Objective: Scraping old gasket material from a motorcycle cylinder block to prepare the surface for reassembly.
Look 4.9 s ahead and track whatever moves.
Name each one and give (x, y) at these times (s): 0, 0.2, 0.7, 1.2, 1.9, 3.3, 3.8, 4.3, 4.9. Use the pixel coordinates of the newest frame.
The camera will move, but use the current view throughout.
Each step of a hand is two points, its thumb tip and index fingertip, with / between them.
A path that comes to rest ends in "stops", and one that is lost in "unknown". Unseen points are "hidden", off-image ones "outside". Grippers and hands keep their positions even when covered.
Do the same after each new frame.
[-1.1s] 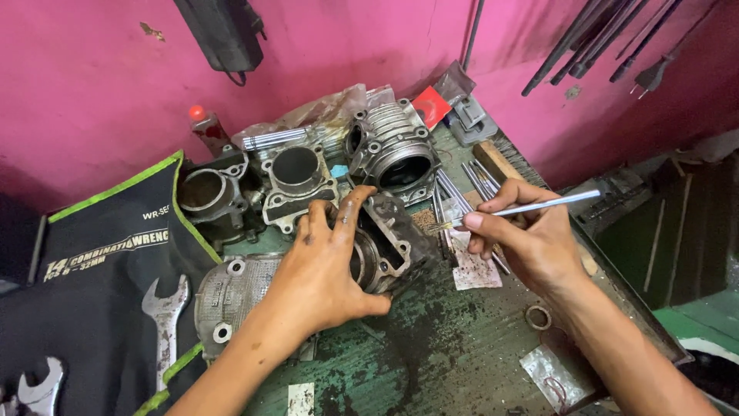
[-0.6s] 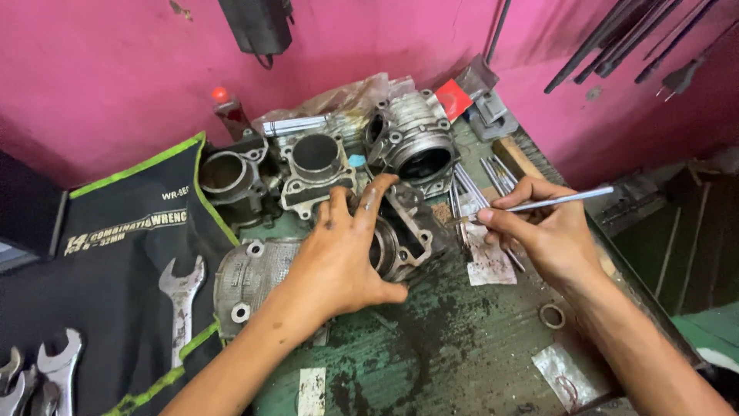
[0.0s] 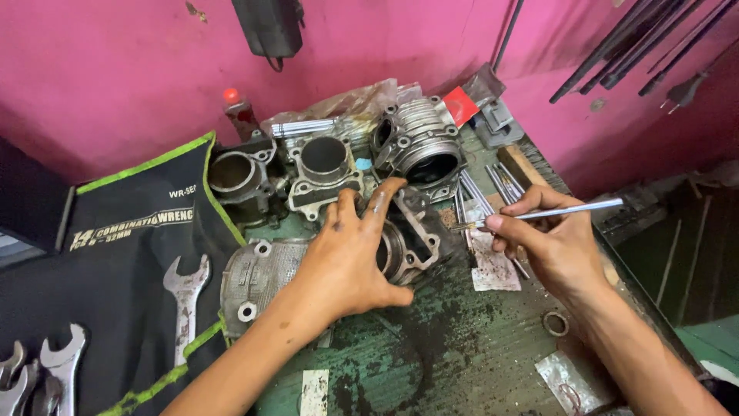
thin silver metal scraping tool: (538, 215) (536, 215) (545, 213) (541, 232) (534, 226) (552, 205) (564, 233) (568, 233) (558, 234)
left hand: (412, 307)/(401, 180) (412, 304)/(401, 178) (411, 306)/(399, 177) (414, 306)/(397, 176) (411, 305)/(399, 177) (413, 304)/(399, 177) (415, 303)/(401, 177) (421, 302)/(403, 172) (428, 293)/(405, 189)
right hand: (489, 222)/(513, 220) (488, 227)/(512, 223) (480, 214)/(505, 218) (477, 229)/(494, 224) (475, 234)/(487, 218) (498, 211)/(520, 212) (491, 239)/(508, 232) stops

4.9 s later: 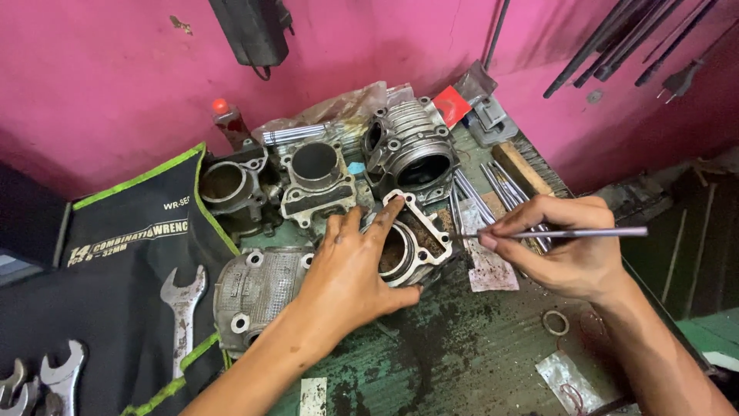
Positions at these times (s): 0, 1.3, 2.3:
thin silver metal scraping tool: (547, 235) (555, 241) (532, 224)
left hand: (422, 297)/(395, 193) (418, 302)/(404, 199) (405, 312)/(405, 224)
right hand: (480, 241)/(495, 236) (496, 252)/(503, 246) (484, 243)/(492, 232)

